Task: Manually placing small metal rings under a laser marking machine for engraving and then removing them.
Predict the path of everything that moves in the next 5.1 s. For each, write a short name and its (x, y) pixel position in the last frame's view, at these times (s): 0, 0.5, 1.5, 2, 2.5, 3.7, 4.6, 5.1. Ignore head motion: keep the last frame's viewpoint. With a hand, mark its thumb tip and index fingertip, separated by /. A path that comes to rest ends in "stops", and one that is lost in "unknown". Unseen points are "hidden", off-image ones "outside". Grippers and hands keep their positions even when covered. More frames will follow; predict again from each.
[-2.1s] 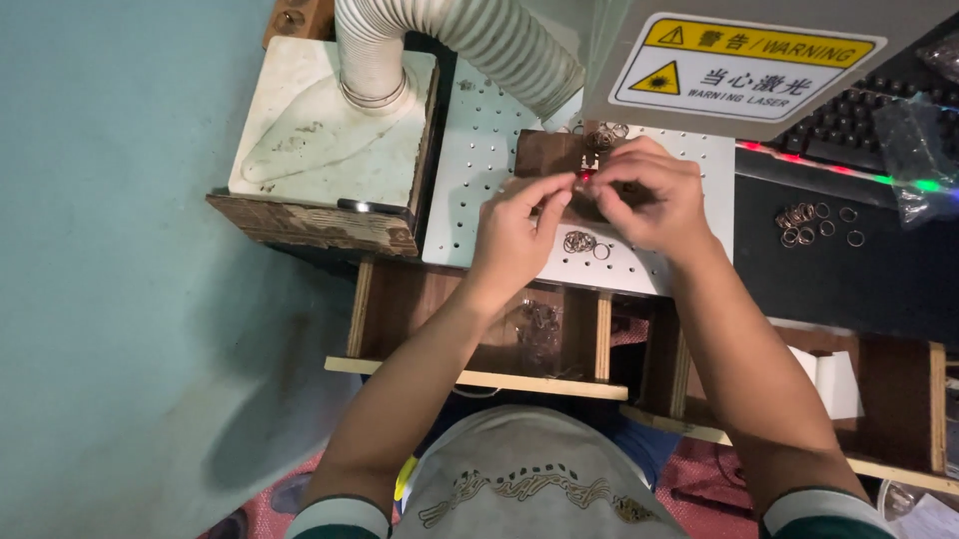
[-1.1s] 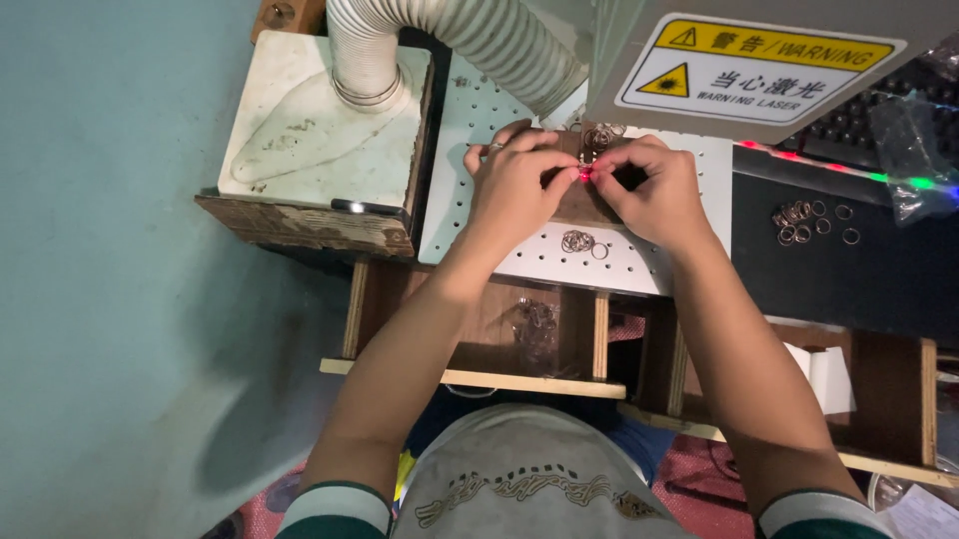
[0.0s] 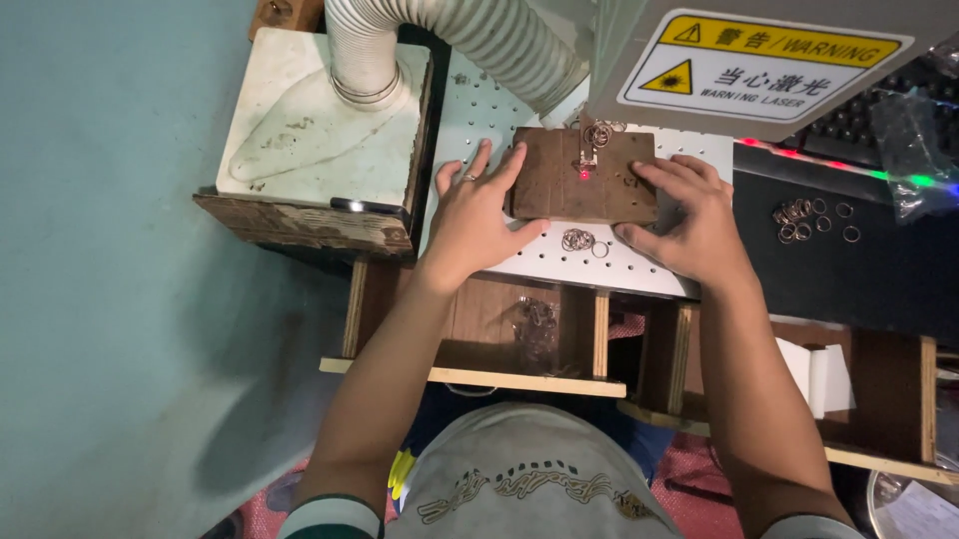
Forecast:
small metal ring: (584, 172) (584, 172) (584, 172) (596, 127) hidden hidden hidden hidden
small metal ring: (599, 249) (599, 249) (599, 249) (599, 249) hidden (585, 171) stops
left hand: (543, 227)/(522, 148) (542, 228)/(521, 149) (550, 233)/(517, 143) (561, 215)/(556, 195) (603, 245)/(601, 246) (569, 171)/(572, 166) (574, 173)/(573, 172) (536, 225)/(506, 154)
right hand: (623, 233)/(636, 169) (622, 234)/(637, 169) (668, 178)/(649, 129) (610, 139)/(605, 127) (646, 145)/(648, 128) (601, 172)/(601, 168) (597, 171)/(597, 165) (621, 239)/(640, 163)

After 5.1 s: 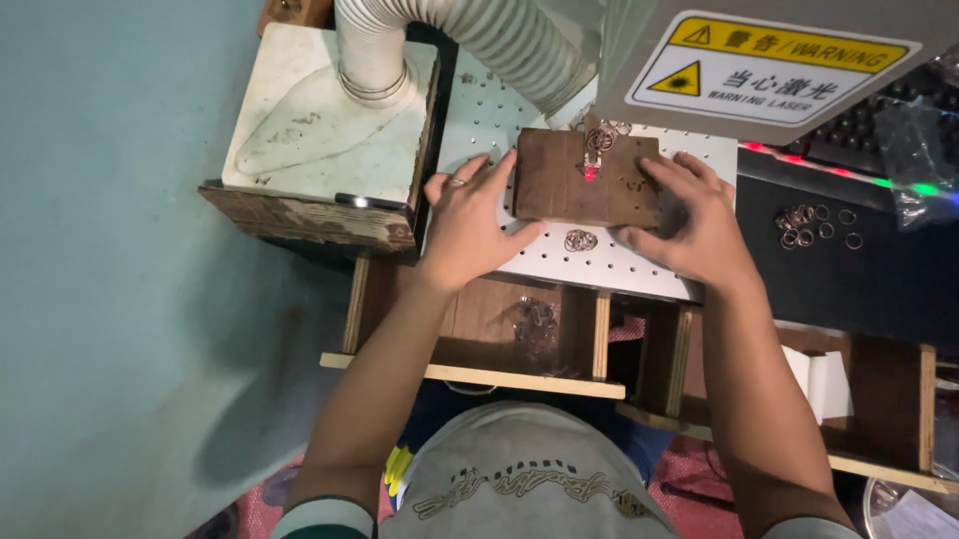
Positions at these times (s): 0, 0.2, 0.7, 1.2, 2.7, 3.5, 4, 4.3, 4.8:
small metal ring: (590, 172) (590, 172) (590, 172) (590, 172) (604, 135) hidden hidden hidden hidden
small metal ring: hidden hidden hidden hidden hidden (563, 222) (594, 164) (589, 171) (589, 173)
left hand: (539, 225)/(511, 153) (533, 221)/(515, 160) (533, 220)/(515, 159) (533, 221)/(514, 160) (540, 221)/(523, 161) (556, 231)/(562, 224) (569, 185)/(563, 167) (572, 171)/(575, 155) (574, 174)/(577, 167)
right hand: (624, 240)/(645, 165) (623, 234)/(643, 166) (620, 235)/(644, 167) (619, 237)/(644, 168) (612, 148)/(614, 148) (626, 159)/(631, 152) (606, 166)/(606, 162) stops

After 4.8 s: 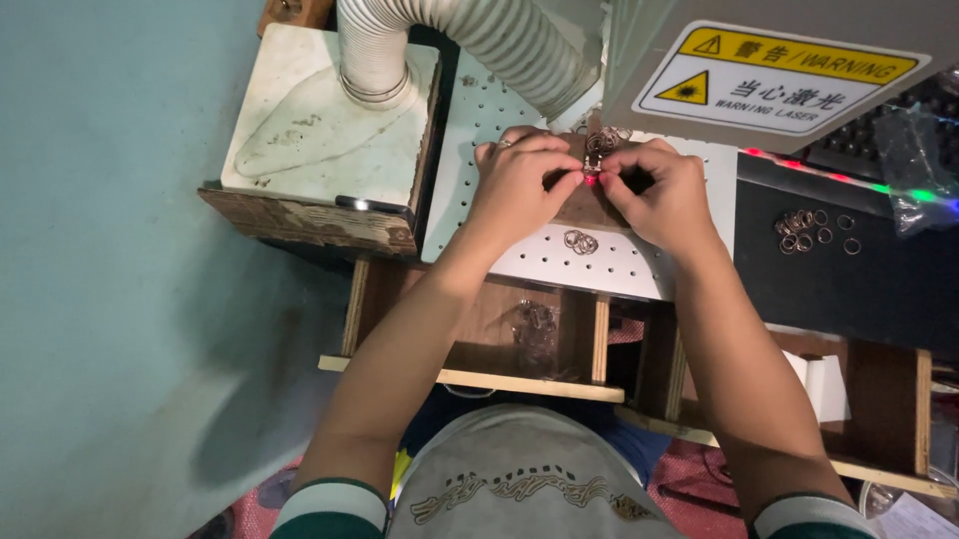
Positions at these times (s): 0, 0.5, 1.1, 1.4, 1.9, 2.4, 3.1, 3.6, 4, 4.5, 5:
small metal ring: (590, 177) (592, 178) (590, 176) (590, 176) (590, 176) (590, 176) (590, 176) (594, 174) (606, 131) hidden hidden
left hand: (575, 177)/(578, 171) (581, 176)/(583, 169) (541, 225)/(516, 158) (541, 225)/(518, 158) (540, 224)/(517, 157) (542, 225)/(516, 158) (553, 230)/(518, 145) (572, 247)/(565, 241) (570, 241)/(565, 241) (564, 241)/(559, 242) (562, 240)/(559, 240)
right hand: (604, 175)/(604, 169) (603, 176)/(599, 168) (615, 239)/(648, 165) (613, 239)/(647, 162) (613, 242)/(649, 164) (613, 241)/(650, 163) (614, 184)/(625, 143) (604, 179)/(603, 171) (615, 137)/(603, 134) (632, 144)/(631, 135) (624, 157)/(625, 150)

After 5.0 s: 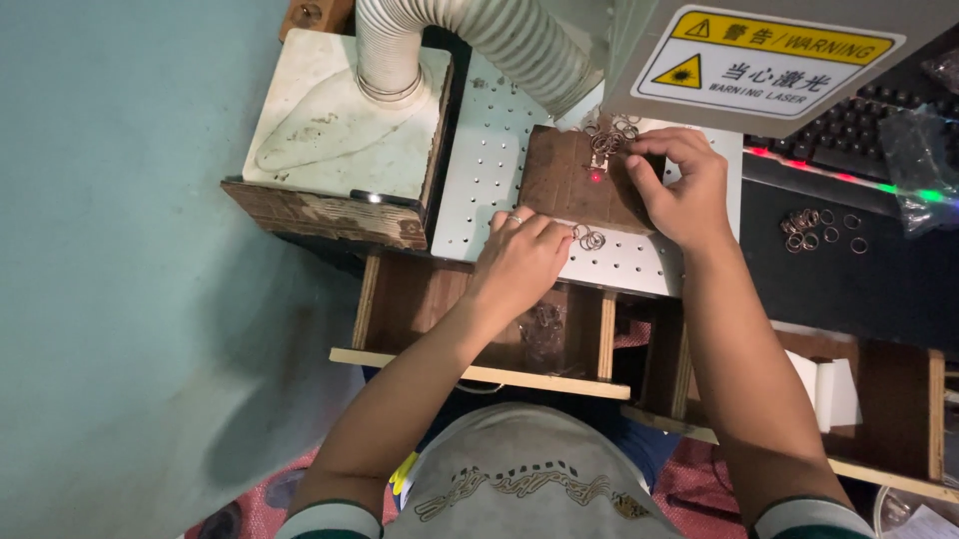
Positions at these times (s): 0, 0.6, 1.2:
small metal ring: (578, 231) (581, 212) (579, 202)
left hand: (569, 237)/(566, 237) (572, 217)/(535, 222) (571, 209)/(552, 201)
right hand: (630, 156)/(631, 149) (583, 220)/(587, 214) (585, 208)/(589, 199)

